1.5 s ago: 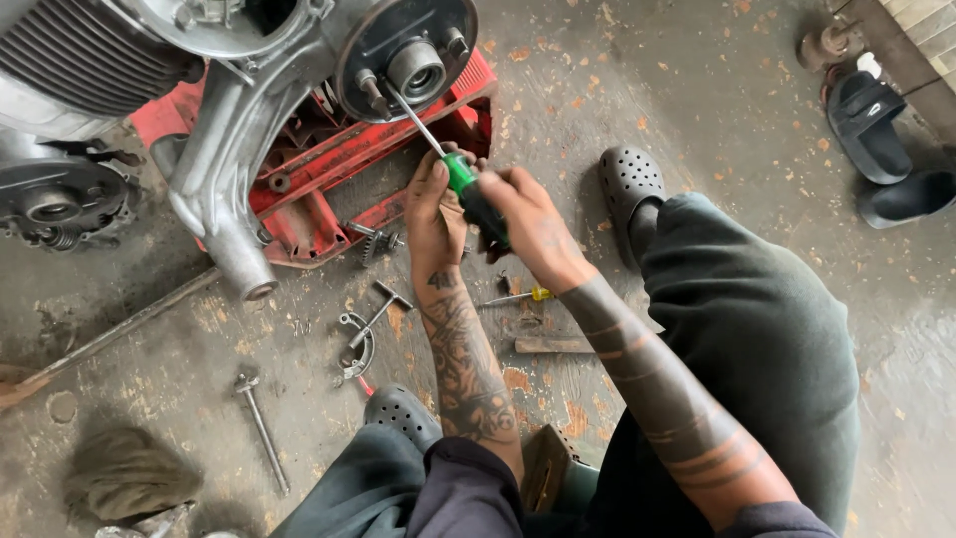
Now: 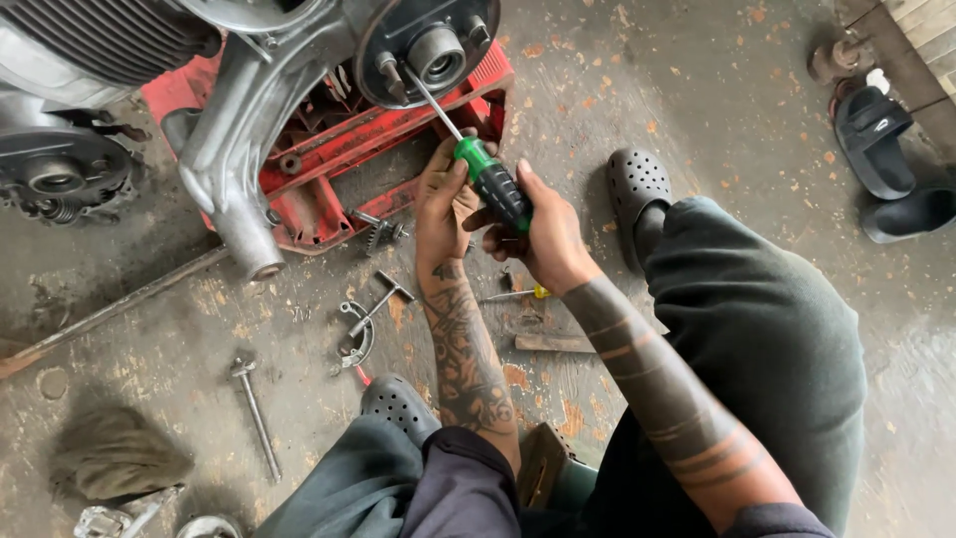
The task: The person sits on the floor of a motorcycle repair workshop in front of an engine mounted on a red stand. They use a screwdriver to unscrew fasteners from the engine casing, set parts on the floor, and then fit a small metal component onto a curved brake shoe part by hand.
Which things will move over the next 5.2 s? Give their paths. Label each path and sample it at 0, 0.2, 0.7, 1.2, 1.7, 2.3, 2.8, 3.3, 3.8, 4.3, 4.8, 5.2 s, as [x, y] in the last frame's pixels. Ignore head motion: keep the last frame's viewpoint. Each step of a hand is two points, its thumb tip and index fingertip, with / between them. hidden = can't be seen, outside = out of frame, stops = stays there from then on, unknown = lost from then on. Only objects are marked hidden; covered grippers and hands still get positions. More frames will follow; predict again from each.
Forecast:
green and black screwdriver: [472, 155] [474, 161] [476, 171] [477, 169] [477, 158] [475, 163] [481, 158] [484, 163] [485, 169] [499, 160] [515, 165] [516, 167]
left hand: [458, 163]/[464, 133] [471, 151]/[464, 142] [478, 137]/[471, 147] [468, 134]/[476, 146] [465, 137]/[474, 121] [474, 154]/[471, 129] [473, 163]/[472, 143] [482, 157]/[485, 142] [390, 135]/[390, 144] [299, 110]/[254, 92] [318, 162]/[267, 99] [330, 142]/[272, 112]
right hand: [524, 163]/[488, 189] [477, 195]/[499, 180] [490, 190]/[514, 172] [484, 186]/[504, 175] [503, 168]/[502, 166] [495, 184]/[496, 170] [514, 166]/[501, 170] [517, 172]/[501, 185] [483, 206]/[496, 156] [534, 165]/[509, 167] [519, 195]/[526, 167] [514, 196]/[518, 147]

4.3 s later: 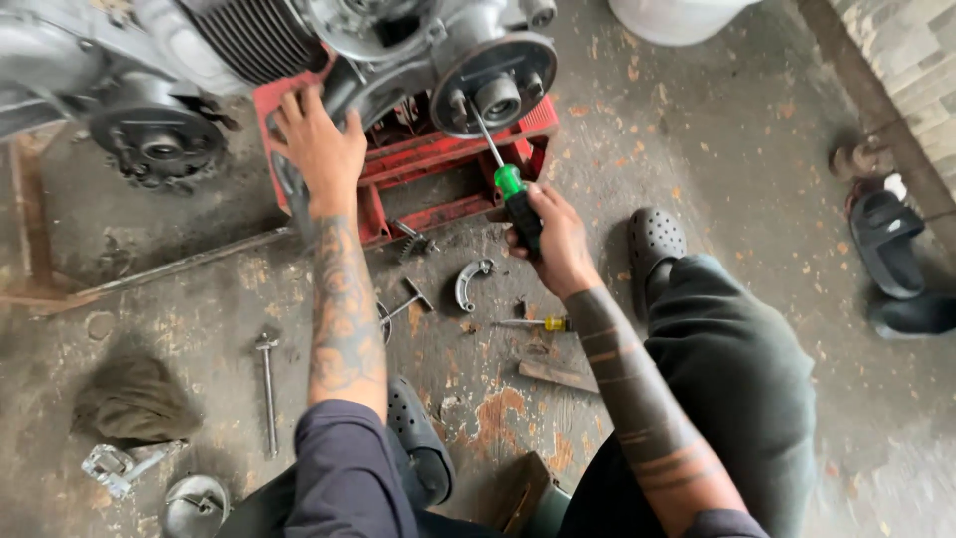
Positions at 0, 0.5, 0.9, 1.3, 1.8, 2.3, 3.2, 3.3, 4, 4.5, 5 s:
green and black screwdriver: [508, 181] [522, 189] [523, 191] [526, 188] [539, 184] [538, 183] [650, 209] [632, 209] [640, 244] [632, 222] [695, 208]
left hand: [355, 112]/[323, 91] [360, 160]/[331, 99] [374, 145]/[332, 111] [379, 140]/[340, 111] [375, 143]/[335, 107] [381, 144]/[341, 109] [542, 194]/[538, 210] [546, 227]/[544, 228] [536, 282]/[539, 280] [547, 226]/[549, 218] [573, 155]/[575, 139]
right hand: [536, 190]/[515, 188] [520, 213]/[532, 194] [516, 214]/[528, 175] [526, 209]/[531, 169] [543, 197]/[546, 165] [548, 192]/[544, 167] [624, 205]/[624, 206] [633, 222]/[634, 208] [639, 258]/[645, 235] [635, 237]/[639, 210] [705, 240]/[701, 194]

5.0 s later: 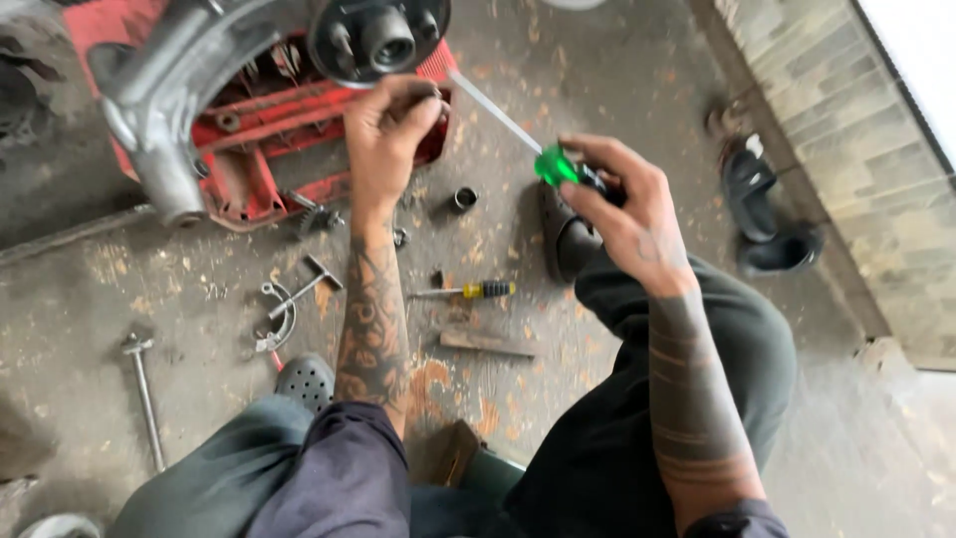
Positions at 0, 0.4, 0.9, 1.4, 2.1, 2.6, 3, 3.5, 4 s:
green and black screwdriver: [556, 164] [568, 190] [572, 182] [578, 181] [574, 181] [571, 185] [559, 199] [545, 185] [528, 191]
small screw: [441, 94] [441, 118] [444, 115] [440, 111] [440, 115] [440, 125] [434, 147] [425, 115] [419, 125]
left hand: [433, 109]/[433, 90] [436, 119]/[442, 109] [438, 122]/[443, 104] [433, 119]/[438, 101] [432, 120]/[438, 109] [429, 127]/[431, 101] [422, 146]/[436, 109] [414, 113]/[416, 104] [402, 118]/[417, 111]
right hand: [567, 198]/[561, 149] [577, 218]/[574, 171] [586, 214]/[577, 163] [591, 214]/[583, 162] [585, 214]/[580, 162] [584, 218]/[573, 165] [577, 227]/[560, 180] [559, 220]/[547, 168] [528, 219]/[524, 179]

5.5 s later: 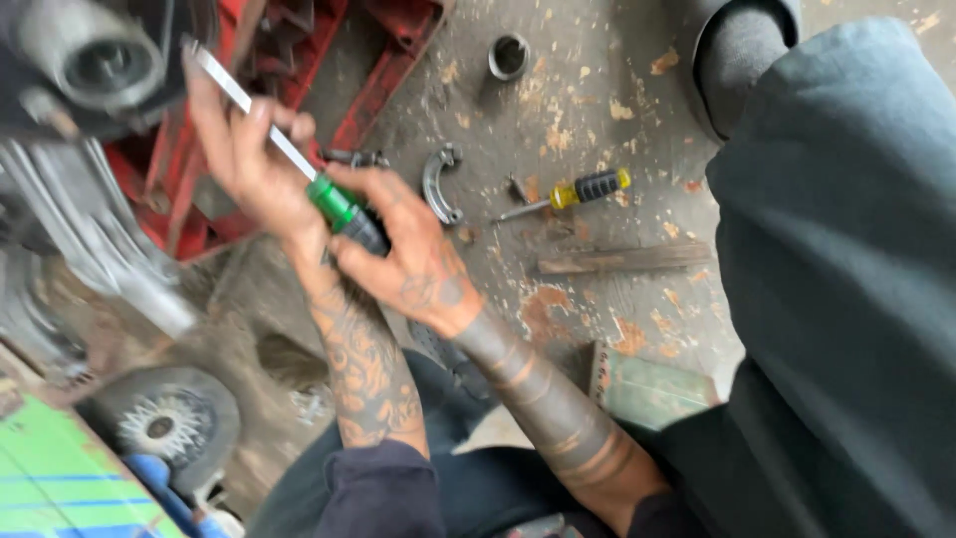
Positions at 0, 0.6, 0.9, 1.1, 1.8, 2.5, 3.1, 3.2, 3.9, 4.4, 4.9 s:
green and black screwdriver: [329, 196] [335, 187] [331, 196] [329, 192] [341, 179] [240, 229] [179, 214] [185, 219] [192, 224] [178, 233] [165, 246]
small screw: [193, 48] [198, 61] [200, 72] [202, 69] hidden hidden hidden hidden hidden hidden hidden
left hand: [255, 117]/[192, 60] [263, 125]/[213, 77] [261, 135]/[212, 85] [258, 133]/[210, 84] [325, 192]/[347, 147] [231, 226]/[236, 199] [157, 231]/[179, 194] [145, 250]/[171, 192] [168, 219]/[208, 184] [155, 211]/[211, 184] [131, 226]/[179, 195]
right hand: [339, 252]/[333, 176] [361, 231]/[341, 153] [358, 238]/[338, 168] [355, 234]/[339, 159] [381, 177]/[373, 173] [289, 262]/[299, 198] [236, 244]/[252, 200] [231, 216]/[248, 208] [226, 274]/[245, 216] [232, 304]/[208, 250] [187, 276]/[224, 285]

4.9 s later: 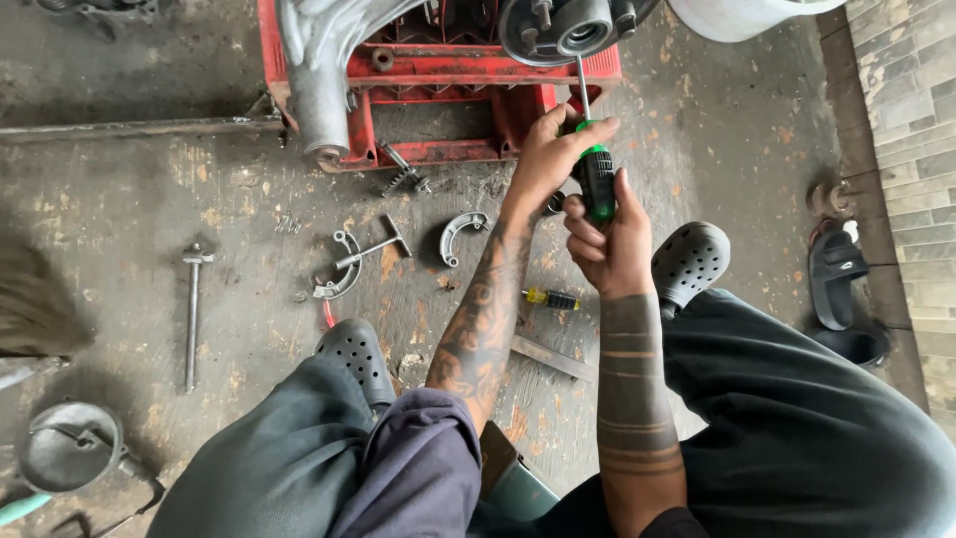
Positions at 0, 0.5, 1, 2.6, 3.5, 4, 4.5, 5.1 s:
green and black screwdriver: [590, 138] [597, 136] [594, 154] [634, 130] [648, 111] [761, 96] [879, 116] outside
left hand: [621, 126]/[599, 135] [603, 127]/[595, 131] [615, 139]/[599, 137] outside unknown
right hand: [632, 168]/[585, 178] [645, 169]/[597, 169] [579, 184]/[613, 146] [613, 146]/[638, 98] [672, 122]/[646, 104] [780, 114]/[757, 65] [822, 169]/[868, 69] [935, 320]/outside

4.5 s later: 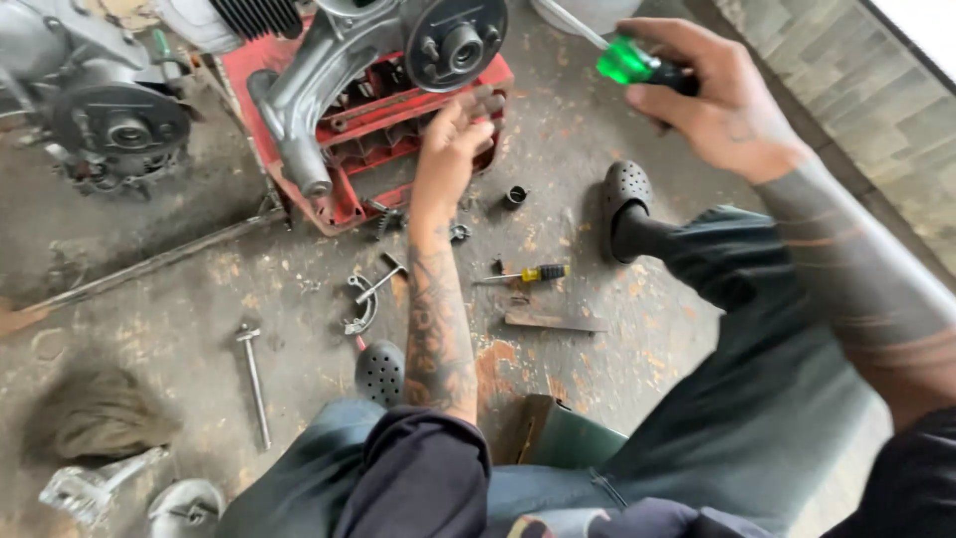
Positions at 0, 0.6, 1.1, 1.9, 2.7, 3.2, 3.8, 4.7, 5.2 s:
green and black screwdriver: [624, 63] [731, 126] [604, 259] [583, 265] stops
curved metal brake shoe: [457, 233] [457, 233] [457, 233] [457, 233] [514, 210] [518, 217] [511, 208] [486, 180] [470, 219]
small dark metal clip: [496, 266] [496, 266] [496, 266] [496, 266] [553, 220] [542, 199] [526, 206] [485, 214] hidden
left hand: [483, 133]/[490, 98] [431, 218]/[436, 176] [449, 232]/[446, 204] [477, 303]/[467, 284] [499, 316]/[489, 275] [503, 313]/[497, 298] [508, 319]/[498, 295] [490, 294]/[472, 277] [453, 305]/[469, 310]
right hand: [631, 105]/[619, 35] [760, 164]/[755, 99] [621, 280]/[593, 248] [598, 287]/[584, 264] [553, 296]/[545, 277] [537, 271]/[531, 258] [516, 277]/[518, 257] [483, 281]/[479, 262] [480, 321]/[468, 304]

